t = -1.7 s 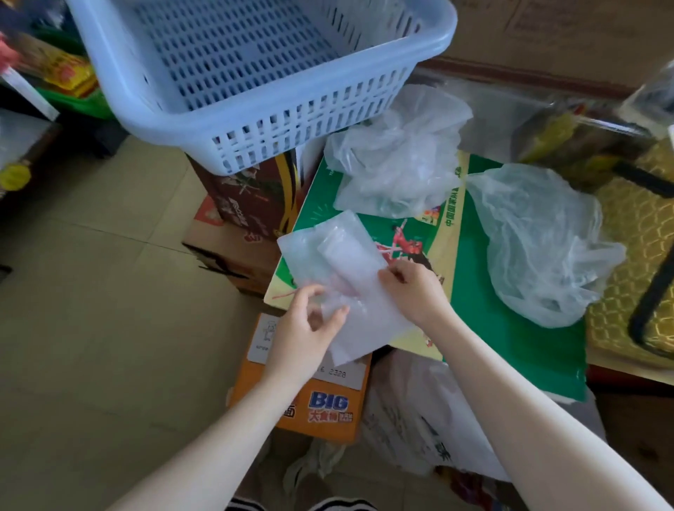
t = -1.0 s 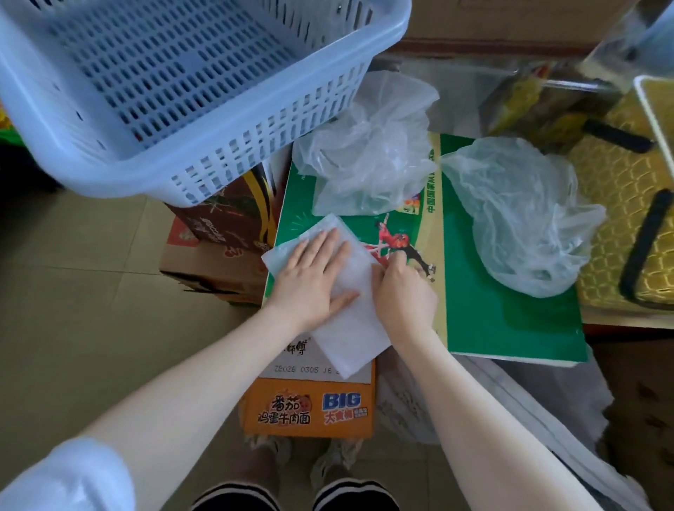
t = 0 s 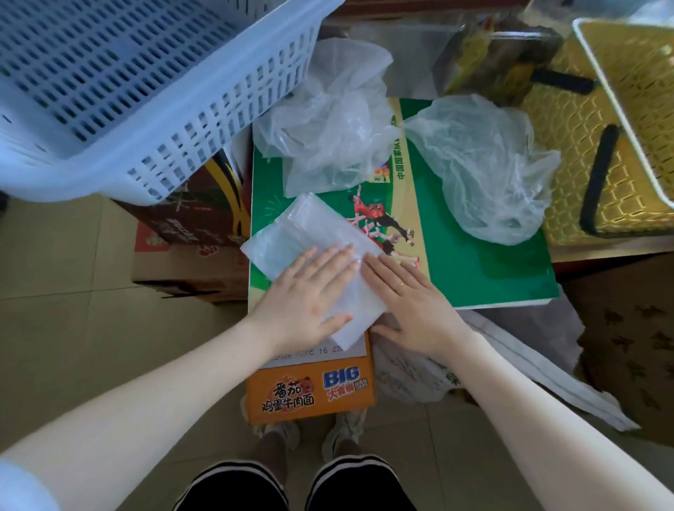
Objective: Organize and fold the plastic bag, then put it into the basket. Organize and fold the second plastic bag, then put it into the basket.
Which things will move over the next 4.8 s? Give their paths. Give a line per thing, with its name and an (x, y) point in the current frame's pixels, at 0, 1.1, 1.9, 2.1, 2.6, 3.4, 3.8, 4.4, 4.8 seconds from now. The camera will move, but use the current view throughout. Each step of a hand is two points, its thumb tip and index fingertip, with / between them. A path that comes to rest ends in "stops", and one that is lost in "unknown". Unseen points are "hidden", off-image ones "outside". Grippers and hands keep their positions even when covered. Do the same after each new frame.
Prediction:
translucent white plastic bag: (316, 263) (313, 258) (303, 255) (299, 259) (300, 259) (383, 260) outside (621, 185) (636, 185)
translucent white plastic bag: (484, 166) (484, 166) (484, 166) (484, 166) (484, 166) (484, 166) (484, 166) (481, 160) (549, 158)
left hand: (355, 314)/(354, 252) (281, 268)/(278, 289) (307, 285)/(277, 245) (304, 291)/(269, 244) (288, 318)/(288, 267) (378, 234)/(372, 229) (564, 172)/(543, 176) (525, 218)/(506, 205) (619, 106)/(604, 128)
right hand: (369, 320)/(365, 265) (350, 238)/(358, 251) (309, 256)/(301, 227) (300, 276)/(304, 239) (328, 262)/(316, 229) (389, 274)/(398, 278) outside (631, 151)/(627, 150) (611, 156)/(581, 102)

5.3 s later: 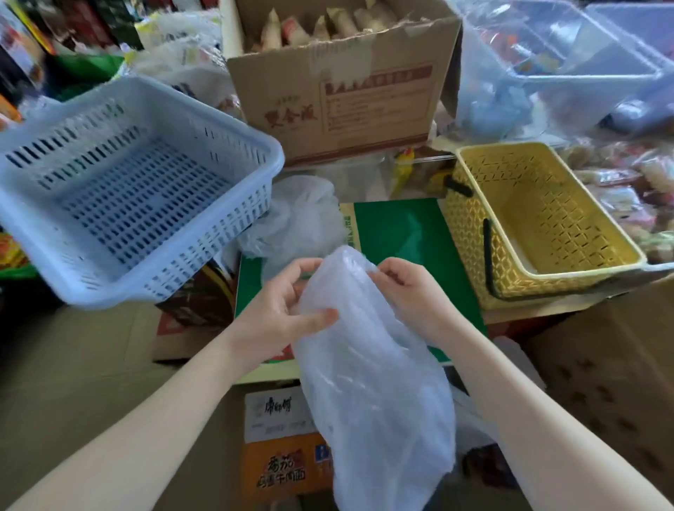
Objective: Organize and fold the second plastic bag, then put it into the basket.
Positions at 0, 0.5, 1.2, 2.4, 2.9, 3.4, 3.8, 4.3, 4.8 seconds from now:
translucent white plastic bag: (374, 385) (290, 383) (271, 391) (283, 466) (297, 444) (282, 433) (278, 434) (239, 468) (236, 462)
left hand: (349, 308)/(338, 269) (247, 322)/(232, 340) (221, 328)/(218, 297) (278, 403)/(270, 401) (279, 421)/(276, 379) (245, 396)/(248, 389) (245, 407)/(238, 407) (239, 411)/(234, 369) (220, 405)/(215, 411)
right hand: (368, 272)/(380, 291) (356, 305)/(353, 311) (329, 329)/(314, 337) (355, 375)/(375, 329) (321, 360)/(314, 378) (319, 359)/(334, 383) (299, 374)/(308, 383) (237, 400)/(247, 369) (253, 388)/(251, 359)

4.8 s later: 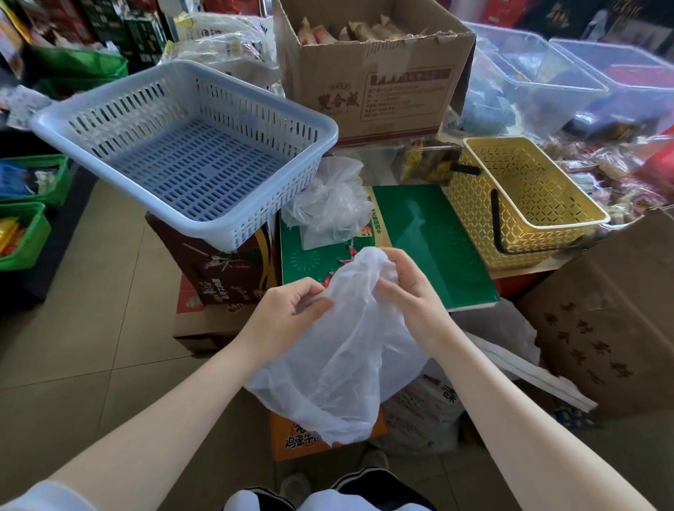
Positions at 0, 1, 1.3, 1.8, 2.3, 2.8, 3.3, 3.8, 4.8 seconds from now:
translucent white plastic bag: (339, 353) (351, 336) (376, 332) (384, 326) (373, 315) (352, 320) (309, 320) (316, 314) (289, 324)
left hand: (335, 300)/(329, 307) (280, 290)/(291, 295) (256, 310)/(260, 305) (247, 304)/(257, 295) (237, 321)/(240, 327) (350, 249)/(336, 266) (233, 242)/(244, 250) (209, 261)/(212, 261) (240, 224)/(242, 236)
right hand: (368, 280)/(359, 263) (429, 264)/(418, 275) (464, 270)/(450, 282) (457, 244)/(445, 258) (443, 230)/(438, 246) (347, 259)/(363, 246) (408, 284)/(405, 291) (381, 247)/(378, 251) (377, 302)/(365, 304)

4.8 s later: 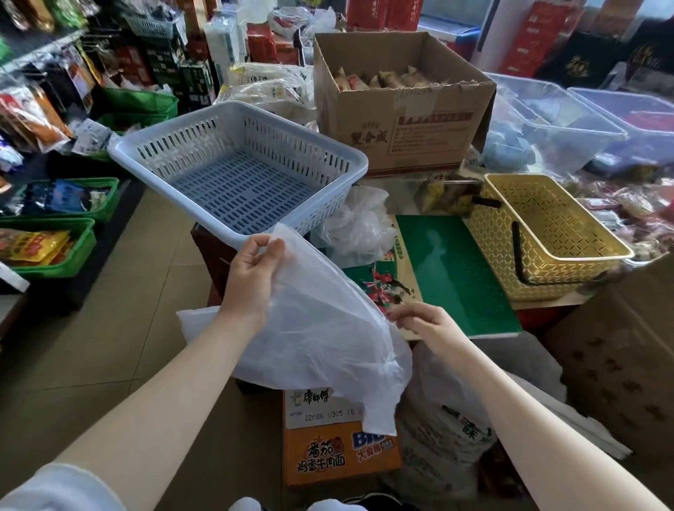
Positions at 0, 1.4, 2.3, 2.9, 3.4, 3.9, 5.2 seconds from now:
translucent white plastic bag: (316, 332) (498, 333) (454, 347) (449, 363) (458, 350) (453, 202) (384, 316)
left hand: (281, 236)/(282, 246) (457, 348)/(438, 302) (425, 333)/(400, 342) (459, 318)/(420, 325) (388, 297)/(381, 291) (383, 173)/(374, 175) (310, 334)/(306, 338)
right hand: (399, 319)/(387, 319) (516, 288)/(493, 260) (542, 260)/(533, 278) (446, 316)/(448, 307) (479, 289)/(493, 295) (506, 169)/(502, 161) (333, 303)/(331, 276)

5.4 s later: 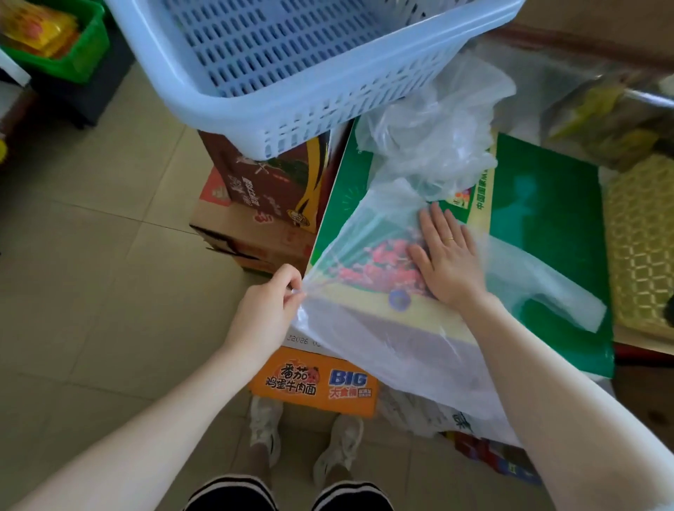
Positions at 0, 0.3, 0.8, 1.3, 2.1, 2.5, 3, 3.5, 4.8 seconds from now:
translucent white plastic bag: (421, 300) (431, 286) (433, 291) (436, 292) (437, 280) (437, 278) (444, 279) (433, 270) (443, 276)
left hand: (304, 288)/(297, 288) (317, 307)/(323, 270) (300, 308)/(358, 304) (340, 340)/(374, 315) (368, 210)/(356, 220) (412, 260)/(399, 236) (423, 262)/(414, 209) (504, 308)/(493, 260) (421, 270)/(429, 232)
right hand: (412, 242)/(426, 208) (438, 241)/(457, 211) (404, 353)/(420, 329) (475, 381)/(464, 343) (466, 257)/(482, 267) (468, 244)/(474, 259) (484, 253)/(495, 268) (508, 273)/(521, 286) (442, 280)/(470, 258)

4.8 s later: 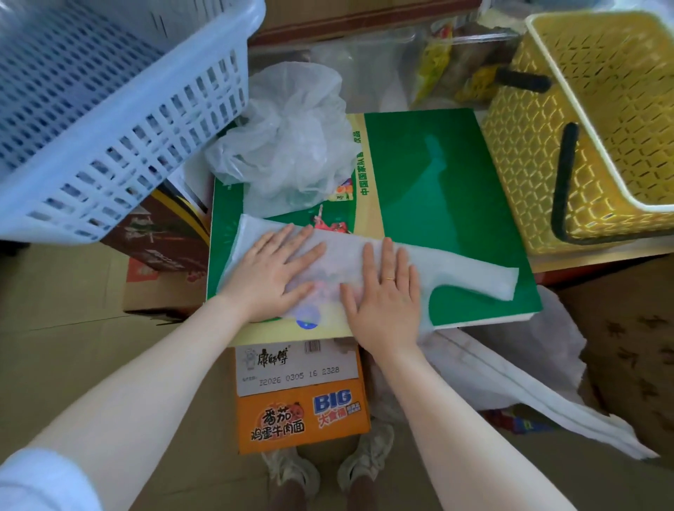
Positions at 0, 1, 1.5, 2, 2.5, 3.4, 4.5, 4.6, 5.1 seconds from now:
translucent white plastic bag: (348, 276) (343, 281) (403, 222) (416, 275) (427, 247) (396, 235) (403, 235) stops
left hand: (317, 280)/(320, 239) (308, 339)/(314, 328) (384, 308)/(392, 280) (443, 278)/(447, 238) (401, 255)/(417, 263) (370, 263)/(375, 241) (424, 274)/(386, 221) (419, 267)/(389, 221) (424, 279)/(389, 222)
right hand: (347, 281)/(371, 247) (363, 274)/(381, 236) (428, 235)/(424, 236) (480, 313)/(459, 295) (459, 240)/(487, 270) (442, 217)/(442, 222) (419, 254)/(421, 222) (413, 243)/(422, 207) (410, 239)/(421, 203)

